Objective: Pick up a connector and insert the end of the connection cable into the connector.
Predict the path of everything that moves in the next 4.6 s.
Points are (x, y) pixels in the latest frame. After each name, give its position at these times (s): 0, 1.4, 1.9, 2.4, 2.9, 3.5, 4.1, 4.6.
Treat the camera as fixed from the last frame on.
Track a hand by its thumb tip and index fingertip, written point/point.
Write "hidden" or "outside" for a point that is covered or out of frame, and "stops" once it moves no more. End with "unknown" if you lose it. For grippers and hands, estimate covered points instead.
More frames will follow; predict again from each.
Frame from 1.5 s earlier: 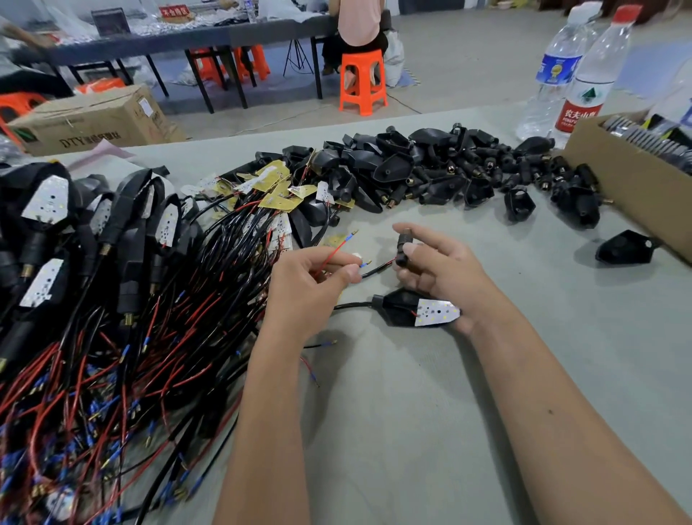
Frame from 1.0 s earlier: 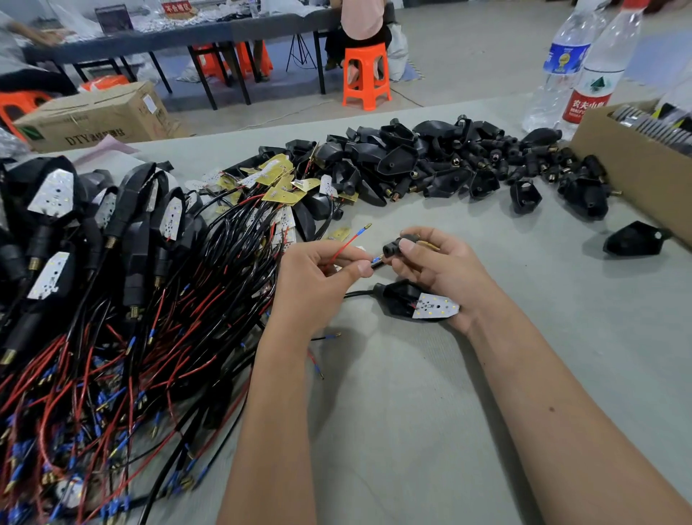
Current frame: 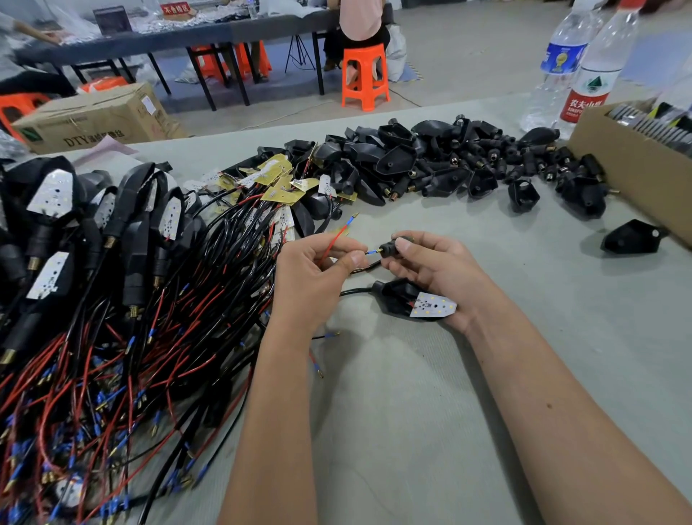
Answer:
black cylindrical threaded connector: (390, 249) (393, 239) (386, 247) (399, 241) (396, 248) (406, 242) (402, 243) (407, 238)
black mirror housing: (403, 298) (415, 302) (417, 304) (413, 308) (417, 309) (414, 309) stops
black cable with red lead and LED board: (344, 292) (346, 272) (361, 269) (374, 264) (374, 266) (375, 263) (376, 263) (371, 250)
left hand: (358, 257)/(363, 249) (348, 246)/(353, 238) (370, 245)/(372, 243) (367, 249)/(380, 241) (372, 228)/(373, 228) (365, 257)/(375, 250) (367, 258)/(376, 254) (359, 240)/(362, 232)
right hand: (396, 243)/(393, 240) (401, 235)/(402, 234) (391, 239)/(388, 241) (404, 232)/(397, 223) (417, 223)/(392, 238) (428, 221)/(401, 233) (426, 221)/(398, 234) (429, 219)/(403, 229)

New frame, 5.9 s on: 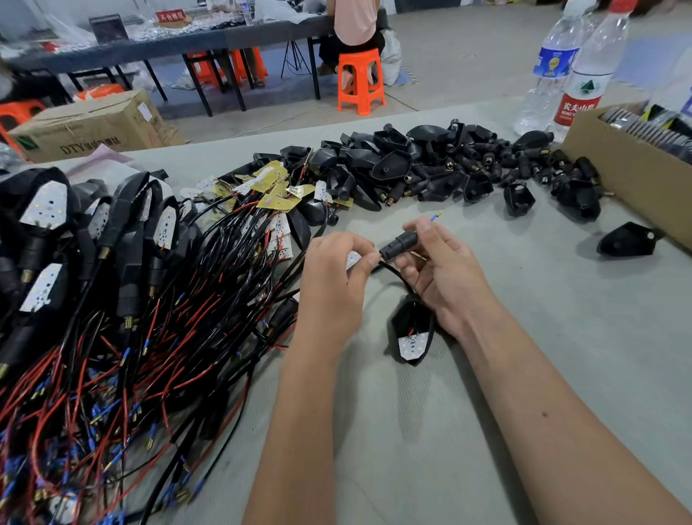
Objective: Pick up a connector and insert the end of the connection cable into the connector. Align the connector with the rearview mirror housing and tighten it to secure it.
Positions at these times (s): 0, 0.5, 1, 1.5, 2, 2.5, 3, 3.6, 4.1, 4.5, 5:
black cylindrical threaded connector: (399, 246) (397, 246) (407, 235) (435, 231) (418, 250) (406, 254) (402, 254) (385, 250) (394, 261) (398, 255) (389, 257)
black mirror housing: (413, 329) (424, 338) (434, 337) (370, 367) (365, 370) (363, 372) (360, 376) (358, 372) (358, 368) (359, 357) (347, 355)
black cable with red lead and LED board: (381, 263) (368, 281) (367, 265) (376, 260) (385, 264) (381, 266) (377, 266) (409, 235) (416, 243) (419, 242) (411, 241)
left hand: (369, 254)/(371, 258) (380, 257)/(363, 253) (375, 259)/(379, 255) (360, 260)/(368, 264) (372, 269)/(379, 269) (371, 265)/(367, 276) (371, 260)/(368, 270) (363, 261)/(364, 268) (377, 271)/(378, 274) (370, 275)/(367, 272) (367, 278)/(367, 274)
right hand: (416, 219)/(402, 230) (415, 220)/(397, 230) (430, 219)/(412, 220) (463, 215)/(448, 214) (477, 218)/(457, 228) (436, 225)/(445, 229) (417, 233)/(440, 236) (410, 231)/(408, 229) (432, 228)/(428, 229) (423, 231)/(440, 227) (424, 225)/(434, 225)

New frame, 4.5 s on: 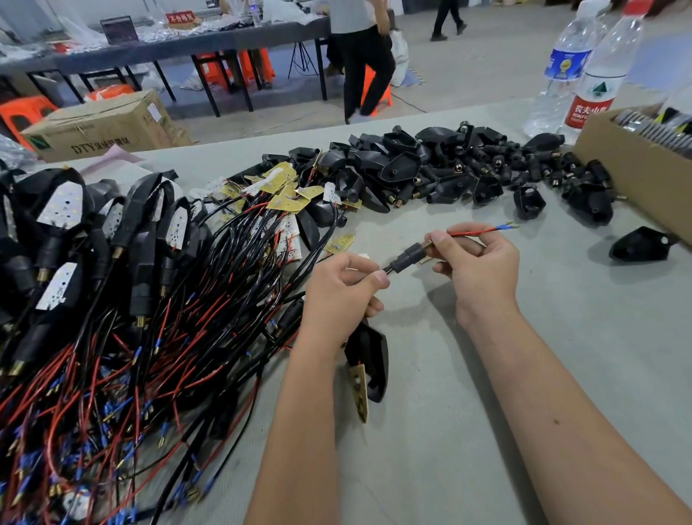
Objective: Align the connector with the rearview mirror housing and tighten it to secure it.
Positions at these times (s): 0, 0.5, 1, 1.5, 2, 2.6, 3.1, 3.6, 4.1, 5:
black cylindrical threaded connector: (408, 258) (398, 259) (409, 254) (415, 244) (418, 253) (412, 252) (405, 255) (403, 259) (394, 257) (399, 253)
black mirror housing: (368, 359) (356, 357) (360, 349) (353, 356) (343, 358) (345, 342) (348, 334) (362, 321) (353, 315) (348, 274)
black cable with red lead and LED board: (429, 245) (421, 243) (433, 241) (438, 232) (443, 241) (442, 240) (438, 238) (453, 235) (459, 231) (479, 227)
left hand: (380, 277)/(377, 275) (376, 280)/(377, 276) (379, 272)/(375, 275) (372, 271)/(373, 280) (373, 271)/(373, 283) (370, 273)/(372, 280) (378, 276)/(377, 276) (379, 275)/(379, 278) (372, 268)/(370, 274) (376, 281)/(366, 260)
right hand: (433, 233)/(450, 230) (435, 228)/(444, 228) (426, 236)/(429, 233) (443, 227)/(440, 227) (445, 233)/(444, 232) (453, 226)/(457, 225) (442, 229)/(443, 228) (439, 228)/(441, 229) (426, 232)/(422, 232) (429, 231)/(433, 229)

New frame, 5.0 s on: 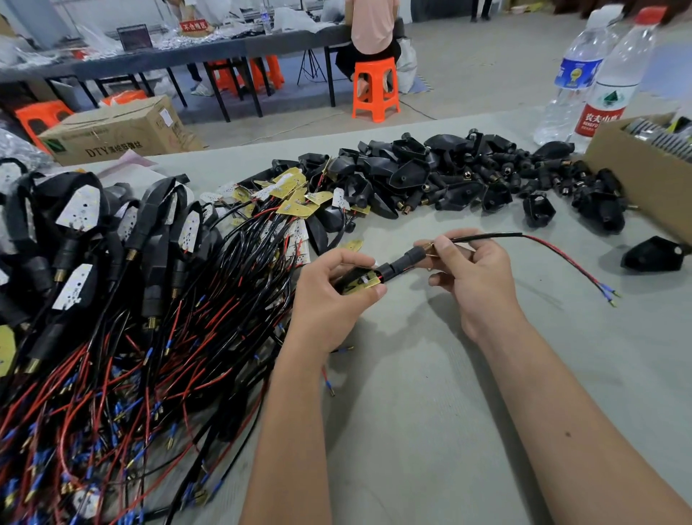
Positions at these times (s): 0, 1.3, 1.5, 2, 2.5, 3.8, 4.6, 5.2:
black mirror housing: (357, 280) (360, 282) (360, 285) (365, 282) (370, 268) (366, 260) (364, 258) (367, 266)
black cable with red lead and LED board: (489, 235) (498, 241) (489, 242) (483, 241) (497, 242) (498, 251) (504, 242) (501, 245)
left hand: (384, 287)/(375, 266) (381, 295)/(379, 271) (380, 297)/(381, 274) (393, 290)/(387, 268) (375, 266)/(365, 252) (351, 252)/(354, 257) (345, 262)/(334, 257) (347, 266)/(339, 269)
right hand: (438, 238)/(442, 237) (422, 246)/(422, 257) (412, 252)/(413, 261) (419, 246)/(408, 252) (436, 239)/(441, 240) (442, 236)/(444, 233) (448, 234)/(449, 237) (437, 241)/(439, 242)

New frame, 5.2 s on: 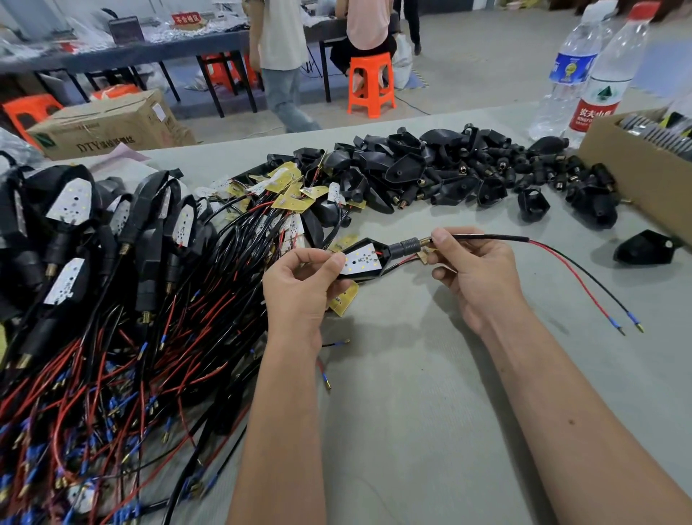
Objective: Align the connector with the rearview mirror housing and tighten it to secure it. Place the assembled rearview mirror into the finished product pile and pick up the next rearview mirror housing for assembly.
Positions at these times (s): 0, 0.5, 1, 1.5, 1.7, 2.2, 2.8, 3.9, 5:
black cylindrical threaded connector: (404, 248) (410, 248) (403, 252) (391, 262) (372, 254) (93, 203) (91, 229) stops
black mirror housing: (362, 260) (367, 260) (361, 263) (350, 258) (334, 228) (111, 166) (114, 185) stops
black cable with red lead and LED board: (495, 237) (491, 238) (491, 237) (502, 282) (402, 266) (83, 317) (51, 306) stops
black cable with red lead and LED board: hidden hidden hidden hidden hidden hidden hidden (303, 243) (445, 217)
left hand: (342, 260)/(334, 262) (342, 270)/(344, 255) (345, 270)/(336, 265) (331, 251)/(326, 253) (299, 228)/(317, 242) (36, 313)/(52, 320) (208, 267)/(212, 254) (290, 182)/(291, 180) (380, 209)/(367, 195)
right hand: (432, 234)/(434, 236) (434, 233)/(432, 236) (429, 236)/(427, 239) (386, 276)/(392, 252) (363, 264)/(372, 259) (69, 207)/(134, 178) (271, 223)/(277, 229) (296, 248)/(300, 240) (427, 235)/(419, 246)

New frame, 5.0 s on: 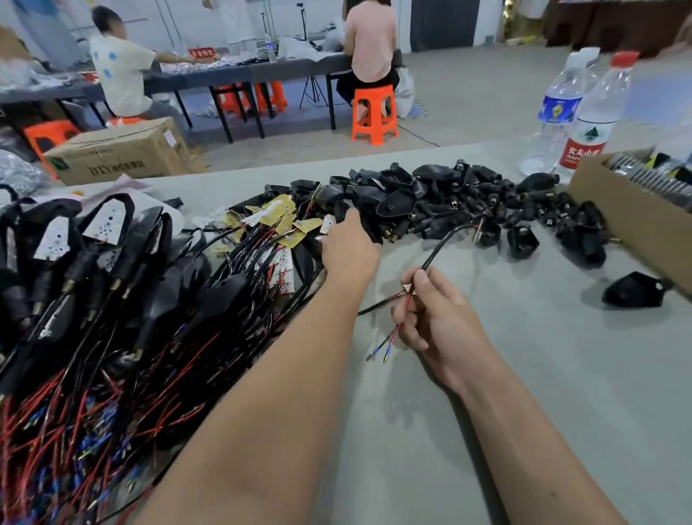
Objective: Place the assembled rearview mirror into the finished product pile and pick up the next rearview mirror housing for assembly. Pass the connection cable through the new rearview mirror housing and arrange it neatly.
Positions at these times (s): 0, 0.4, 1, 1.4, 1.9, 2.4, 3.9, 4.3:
black cable with red lead and LED board: (430, 258) (441, 266) (448, 277) (445, 277) (448, 274) (441, 271) (357, 266) (322, 279)
black mirror housing: (365, 221) (356, 235) (359, 275) (374, 283) (388, 285) (379, 293) (367, 267) (376, 273)
left hand: (370, 244)/(358, 230) (364, 262)/(357, 264) (364, 300)/(341, 293) (367, 306)/(350, 295) (375, 315)/(363, 301) (364, 296)/(353, 285) (330, 267)/(328, 267) (348, 273)/(345, 272)
right hand: (413, 275)/(404, 286) (416, 266)/(395, 277) (390, 283)/(393, 280) (380, 286)/(382, 287) (380, 293)/(385, 297) (403, 281)/(391, 286) (421, 254)/(405, 271) (408, 265)/(378, 282)

